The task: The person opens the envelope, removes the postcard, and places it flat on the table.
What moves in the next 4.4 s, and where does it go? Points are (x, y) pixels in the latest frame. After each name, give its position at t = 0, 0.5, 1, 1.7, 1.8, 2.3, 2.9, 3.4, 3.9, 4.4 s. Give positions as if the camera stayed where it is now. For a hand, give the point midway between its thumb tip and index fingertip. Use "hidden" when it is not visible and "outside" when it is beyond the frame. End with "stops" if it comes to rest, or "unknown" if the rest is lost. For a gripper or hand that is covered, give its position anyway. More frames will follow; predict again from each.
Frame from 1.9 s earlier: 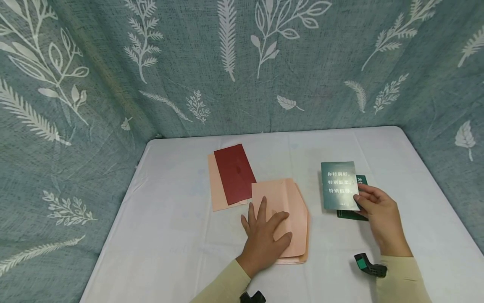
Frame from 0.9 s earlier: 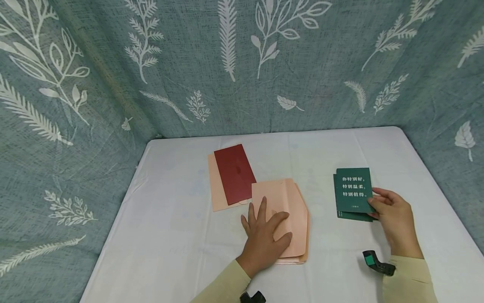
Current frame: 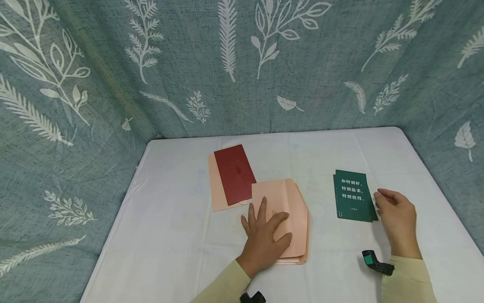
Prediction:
right hand: (364, 189) (339, 187) (311, 195) (290, 209) stops

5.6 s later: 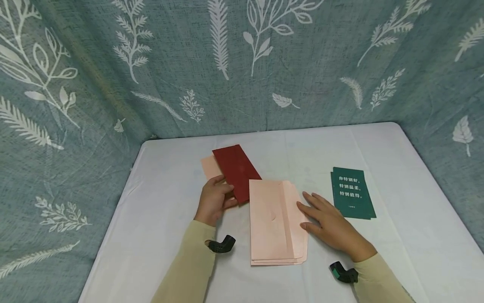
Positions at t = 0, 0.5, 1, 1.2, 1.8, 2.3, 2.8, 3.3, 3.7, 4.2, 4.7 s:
dark red envelope: (237, 174) (234, 170) (219, 167) (216, 165) (214, 163) (228, 168) (246, 177) (262, 191) (267, 202) (271, 214) (274, 216)
pale pink envelope: (212, 167) (224, 183) stops
left hand: (221, 179) (218, 178) (204, 178) (201, 177) (199, 176) (210, 180) (224, 187) (237, 198) (242, 209) (244, 217) (244, 216)

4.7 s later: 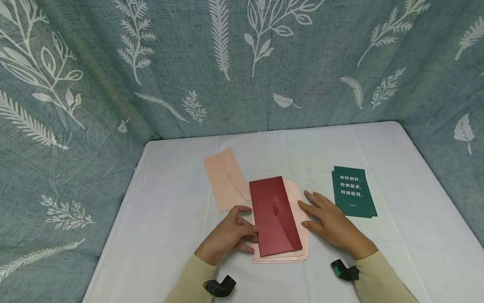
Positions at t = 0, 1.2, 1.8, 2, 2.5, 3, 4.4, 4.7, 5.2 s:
left hand: (245, 216) (258, 223) (258, 224) unknown
right hand: (290, 210) (290, 210) (277, 211) (269, 219) (268, 222) (269, 220) (281, 206) (286, 206) (288, 208)

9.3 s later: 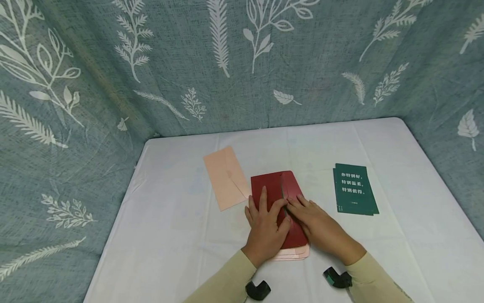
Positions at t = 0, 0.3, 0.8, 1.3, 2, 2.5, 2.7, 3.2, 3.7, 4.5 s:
green postcard with white text: hidden hidden (284, 194) (285, 195) (286, 196) (290, 203) (290, 203) (291, 203) (291, 203) (294, 201)
right hand: (280, 210) (280, 211) (279, 213) (279, 215) (279, 216) (283, 214) (284, 213) (287, 212) (290, 210) (293, 208)

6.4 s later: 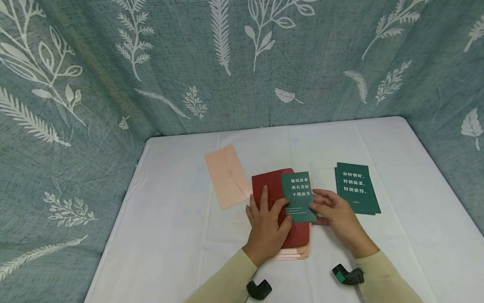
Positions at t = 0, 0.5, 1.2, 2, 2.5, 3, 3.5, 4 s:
green postcard with white text: (298, 198) (300, 198) (311, 188) (337, 177) (349, 175) (356, 181) (356, 187) (350, 184)
right hand: (301, 196) (302, 197) (315, 189) (340, 180) (352, 179) (358, 181) (369, 180) (329, 181)

